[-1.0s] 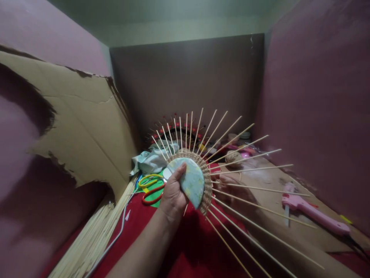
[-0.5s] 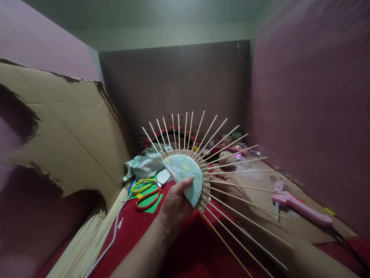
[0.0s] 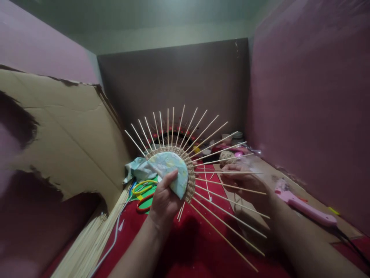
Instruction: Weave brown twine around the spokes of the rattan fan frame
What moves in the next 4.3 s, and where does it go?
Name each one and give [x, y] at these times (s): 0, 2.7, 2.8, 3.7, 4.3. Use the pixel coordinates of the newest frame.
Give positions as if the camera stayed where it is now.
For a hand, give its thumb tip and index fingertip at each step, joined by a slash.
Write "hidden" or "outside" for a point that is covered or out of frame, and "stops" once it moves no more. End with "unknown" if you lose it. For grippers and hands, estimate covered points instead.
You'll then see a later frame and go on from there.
semicircular rattan fan frame with spokes: [180, 166] [181, 167] [178, 167] [154, 159] [156, 160]
left hand: [179, 172]/[182, 162] [179, 170]/[185, 161] [176, 170]/[182, 160] [157, 164]/[160, 154] [158, 164]/[164, 153]
right hand: [224, 170]/[224, 174] [212, 188]/[210, 191] [212, 185]/[213, 190] [224, 172]/[224, 173] [227, 180]/[226, 183]

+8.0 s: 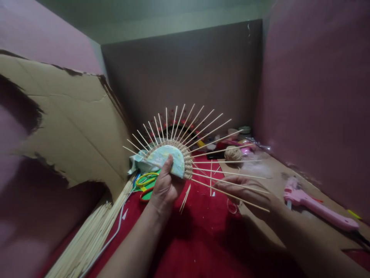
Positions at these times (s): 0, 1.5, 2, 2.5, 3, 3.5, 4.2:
semicircular rattan fan frame with spokes: [173, 154] [174, 153] [173, 151] [180, 154] [181, 155] [182, 157] [183, 158]
left hand: [174, 156]/[176, 150] [172, 156]/[178, 149] [173, 157]/[177, 150] [198, 167]/[198, 170] [200, 168]/[201, 172] [200, 167]/[204, 178] [204, 171]/[211, 183]
right hand: [223, 185]/[222, 194] [223, 186]/[223, 194] [198, 204]/[189, 187] [214, 175]/[214, 179] [214, 179]/[212, 180] [213, 172]/[217, 186] [212, 175]/[212, 190]

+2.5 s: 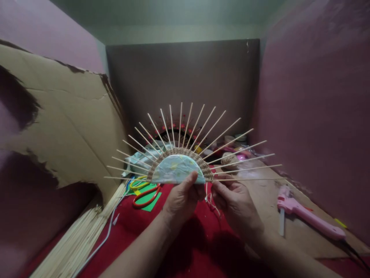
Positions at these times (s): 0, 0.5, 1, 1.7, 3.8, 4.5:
semicircular rattan fan frame with spokes: [180, 158] [180, 159] [181, 161] [181, 162] [202, 160] [192, 160]
left hand: [197, 172]/[197, 175] [199, 173]/[200, 177] [199, 172]/[202, 183] [202, 176]/[208, 188] unknown
right hand: [213, 180]/[212, 184] [213, 184]/[210, 186] [211, 178]/[215, 192] [210, 180]/[210, 196] [222, 172]/[220, 179] [219, 174]/[214, 191]

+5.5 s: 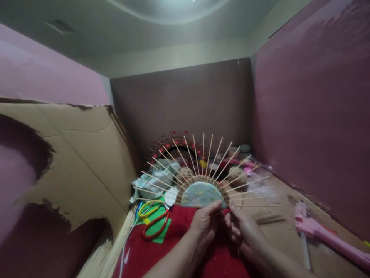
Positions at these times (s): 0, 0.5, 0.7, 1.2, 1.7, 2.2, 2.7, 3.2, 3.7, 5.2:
semicircular rattan fan frame with spokes: [201, 184] [201, 183] [201, 184] [200, 183] [199, 182] [199, 182] [204, 181] [214, 177] [215, 176] [212, 175]
left hand: [219, 201]/[220, 207] [220, 202]/[220, 209] [220, 201]/[221, 209] [219, 201]/[224, 213] [217, 197]/[219, 206] [216, 197]/[218, 200] [219, 197]/[223, 201] [201, 189]/[202, 185] [205, 194]/[205, 188] [214, 202]/[213, 198]
right hand: [227, 201]/[228, 222] [227, 203]/[228, 223] [226, 202]/[228, 224] [227, 200]/[225, 217] [225, 202]/[224, 217] [228, 204]/[230, 210] [229, 197]/[230, 204] [236, 189]/[239, 195] [237, 188]/[241, 194] [237, 190]/[238, 198]

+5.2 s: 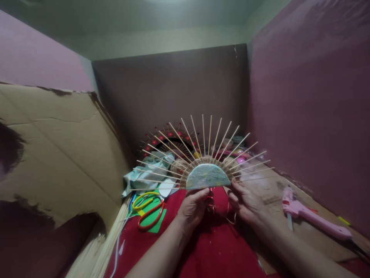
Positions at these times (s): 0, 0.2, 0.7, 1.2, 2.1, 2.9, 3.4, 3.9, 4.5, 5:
semicircular rattan fan frame with spokes: [206, 165] [204, 168] [198, 174] [196, 174] [193, 172] stops
left hand: [209, 191]/[208, 187] [211, 191]/[212, 191] [216, 189]/[225, 201] [214, 188]/[219, 194] [210, 185]/[213, 191] [211, 187]/[216, 193] [211, 188]/[216, 194] [211, 189]/[215, 194] [213, 189]/[217, 197] [212, 189]/[215, 195]
right hand: [231, 179]/[232, 186] [229, 181]/[228, 186] [224, 185]/[224, 194] [222, 186]/[221, 193] [221, 189]/[223, 191] [220, 189]/[226, 197] [220, 189]/[222, 194] [219, 190]/[222, 198] stops

